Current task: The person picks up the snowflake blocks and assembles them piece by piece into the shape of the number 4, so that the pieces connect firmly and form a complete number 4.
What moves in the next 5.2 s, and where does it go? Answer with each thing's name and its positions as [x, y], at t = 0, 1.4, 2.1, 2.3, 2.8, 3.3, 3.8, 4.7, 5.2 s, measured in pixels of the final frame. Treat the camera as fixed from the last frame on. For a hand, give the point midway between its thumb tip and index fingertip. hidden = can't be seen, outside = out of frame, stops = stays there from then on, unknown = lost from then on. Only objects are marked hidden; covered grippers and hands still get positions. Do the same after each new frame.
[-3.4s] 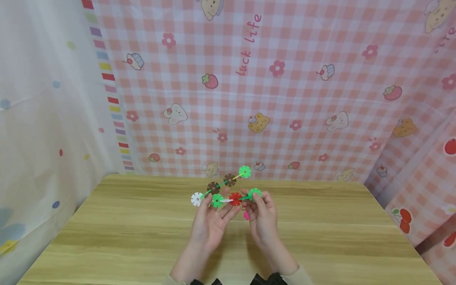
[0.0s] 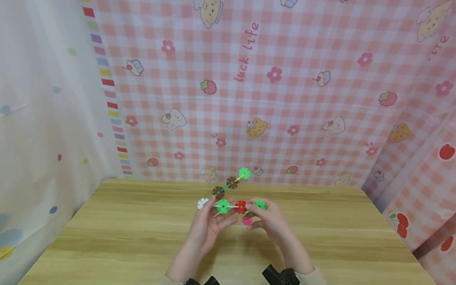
multicolored snowflake block assembly: [239, 207] [236, 206] [236, 206] [235, 205] [236, 204] [236, 204] [235, 205] [229, 201] [231, 202]
pink snowflake block: [247, 221] [247, 221] [247, 221] [247, 221] [246, 220] [247, 220] [246, 224] [235, 218] [231, 217]
right hand: [242, 203] [246, 199] [256, 205] [252, 212] [244, 216] [244, 216] [244, 221] [233, 219] [231, 215]

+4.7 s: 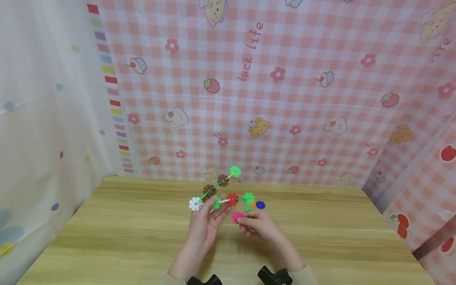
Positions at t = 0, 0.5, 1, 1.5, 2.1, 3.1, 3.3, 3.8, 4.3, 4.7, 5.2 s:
pink snowflake block: [238, 217] [235, 216] [237, 216] [236, 215] [234, 214] [233, 208] stops
right hand: [235, 218] [233, 214] [235, 212] [234, 213] [232, 212] [232, 207] [232, 205] [244, 205] [249, 208] stops

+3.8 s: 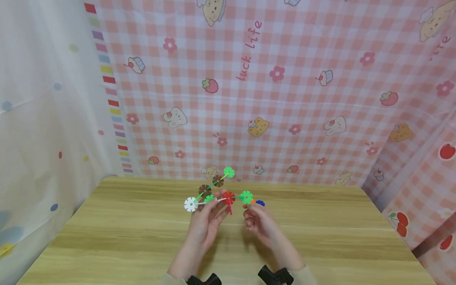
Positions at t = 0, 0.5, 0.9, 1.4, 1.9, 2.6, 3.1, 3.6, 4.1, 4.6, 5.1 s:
green snowflake block: [248, 209] [248, 209] [248, 210] [249, 211] [249, 214] [247, 222] [237, 225] [231, 223] stops
right hand: [243, 204] [248, 207] [245, 209] [246, 209] [246, 212] [245, 220] [235, 222] stops

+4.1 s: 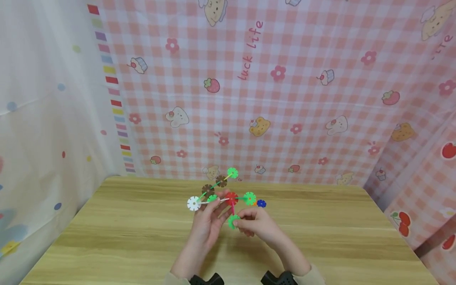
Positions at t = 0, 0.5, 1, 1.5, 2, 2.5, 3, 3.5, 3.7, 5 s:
right hand: [233, 221] [233, 220] [235, 220] [234, 219] [234, 218] [233, 217] [234, 215] [235, 213] [235, 213] [257, 202]

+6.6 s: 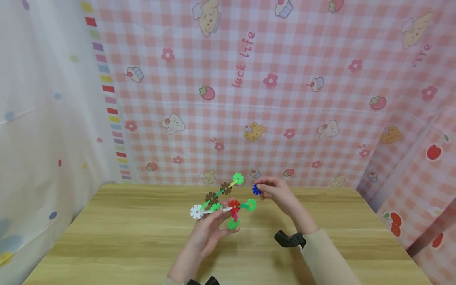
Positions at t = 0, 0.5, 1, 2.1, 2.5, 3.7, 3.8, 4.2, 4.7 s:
blue snowflake block: [256, 189] [242, 192] [236, 196] [235, 198] [236, 197] [236, 200] [236, 200] [235, 197] [233, 196]
right hand: [253, 184] [242, 186] [236, 189] [234, 194] [233, 194] [234, 202] [235, 202] [242, 196] [256, 191]

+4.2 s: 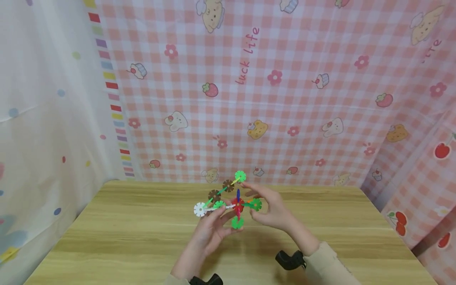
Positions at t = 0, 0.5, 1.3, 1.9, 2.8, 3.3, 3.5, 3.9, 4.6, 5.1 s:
orange snowflake block: hidden hidden hidden [253, 189] [241, 185] [238, 185] [239, 185] [240, 186] stops
right hand: [245, 194] [259, 189] [248, 199] [252, 185] [241, 179] [238, 178] [239, 178] [239, 182] stops

